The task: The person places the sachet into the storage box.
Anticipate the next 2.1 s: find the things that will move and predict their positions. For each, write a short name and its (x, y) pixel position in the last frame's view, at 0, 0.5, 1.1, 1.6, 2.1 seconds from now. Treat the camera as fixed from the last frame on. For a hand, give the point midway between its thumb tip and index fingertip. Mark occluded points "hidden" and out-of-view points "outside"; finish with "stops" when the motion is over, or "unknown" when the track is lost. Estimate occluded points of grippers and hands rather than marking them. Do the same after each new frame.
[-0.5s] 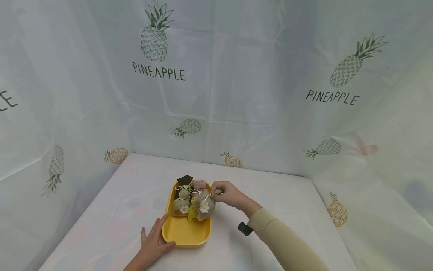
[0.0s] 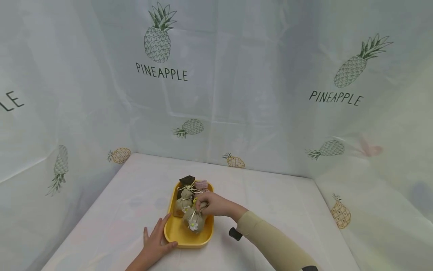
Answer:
right hand: (200, 216) (195, 218) (194, 217) (196, 214) (213, 218)

